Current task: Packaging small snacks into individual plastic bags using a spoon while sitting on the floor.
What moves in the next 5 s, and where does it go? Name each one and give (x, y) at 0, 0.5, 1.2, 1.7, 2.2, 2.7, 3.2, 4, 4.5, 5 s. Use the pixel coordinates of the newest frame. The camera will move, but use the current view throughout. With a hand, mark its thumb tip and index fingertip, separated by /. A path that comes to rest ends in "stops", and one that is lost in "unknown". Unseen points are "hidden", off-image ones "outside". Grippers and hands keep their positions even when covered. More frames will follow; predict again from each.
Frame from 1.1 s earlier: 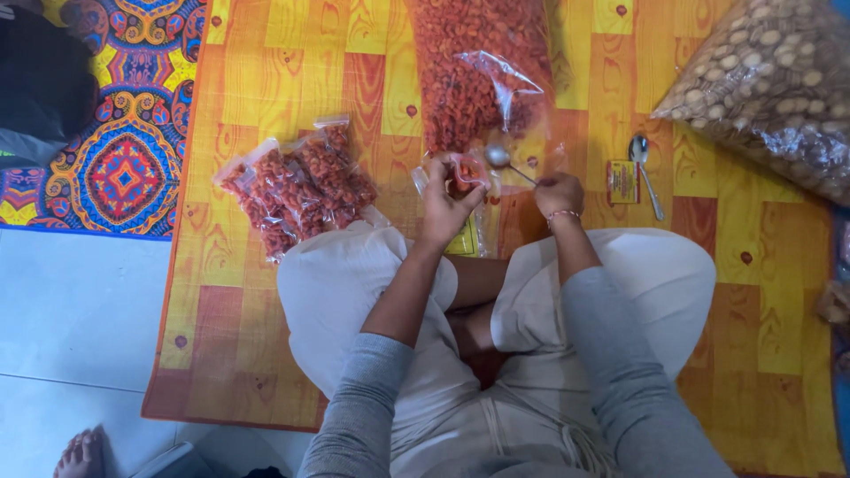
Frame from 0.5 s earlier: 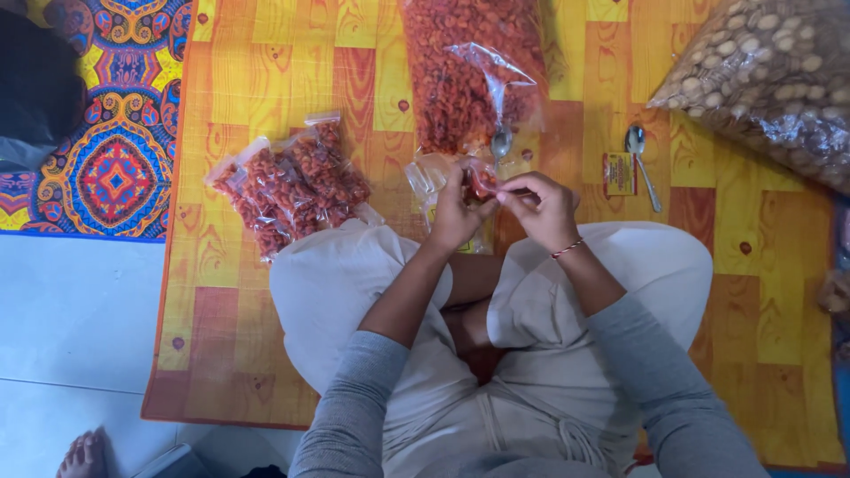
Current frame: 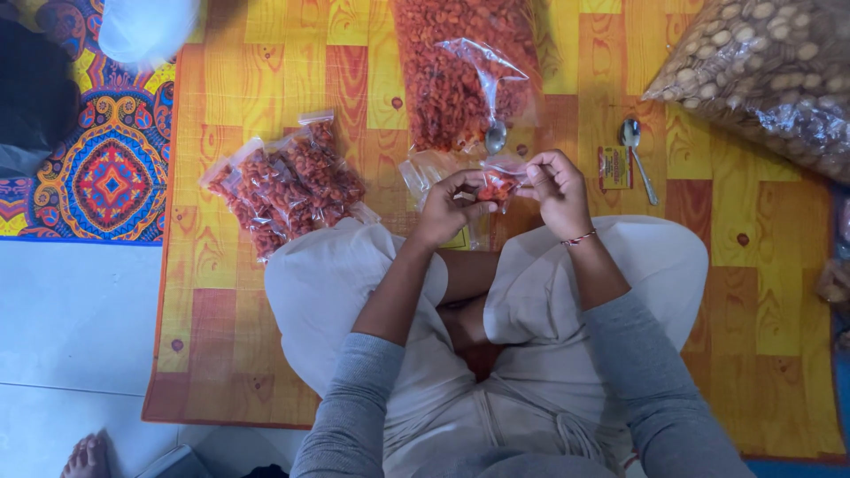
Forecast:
small clear zip bag of red snacks: (498, 185) (502, 189) (491, 203) (490, 211) (491, 214) (493, 210) (497, 215) (498, 199) stops
left hand: (501, 208)/(491, 175) (499, 212)/(493, 189) (492, 183)/(496, 175) (489, 190)/(493, 186) (489, 192)/(492, 193) (484, 192)/(482, 194) (486, 190)/(486, 187) (497, 202)/(499, 189) (495, 200)/(490, 186) (498, 201)/(494, 184)
right hand: (535, 167)/(532, 164) (538, 164)/(536, 162) (508, 183)/(506, 176) (501, 188)/(497, 184) (497, 195)/(497, 192) (506, 194)/(512, 190) (487, 218)/(492, 184) (489, 218)/(501, 193) (496, 200)/(505, 185) (492, 187)/(501, 182)

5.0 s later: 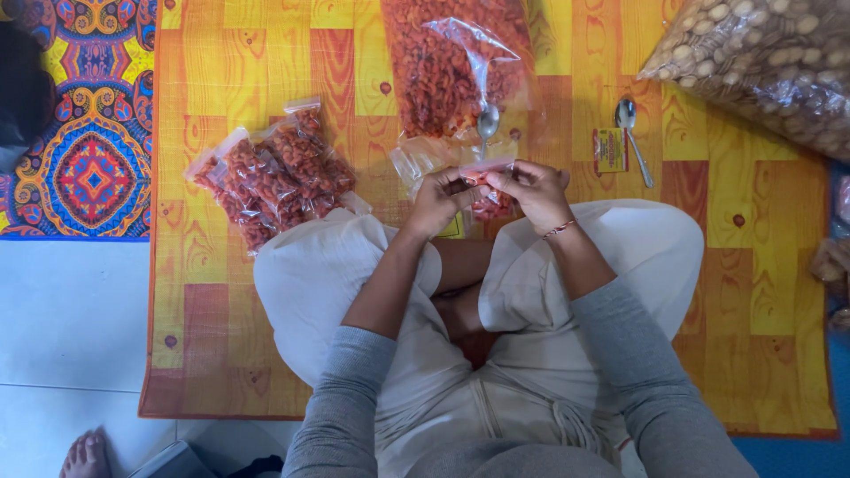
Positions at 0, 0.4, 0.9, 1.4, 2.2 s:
small clear zip bag of red snacks: (490, 191) (490, 195) (492, 202) (457, 175) (290, 146)
left hand: (491, 190)/(486, 171) (488, 183)/(485, 172) (472, 179)/(481, 184) (457, 175)/(448, 165) (288, 153)/(274, 159)
right hand: (485, 175)/(494, 170) (495, 171)/(500, 163) (504, 172)/(501, 165) (467, 168)/(473, 157) (294, 146)/(298, 138)

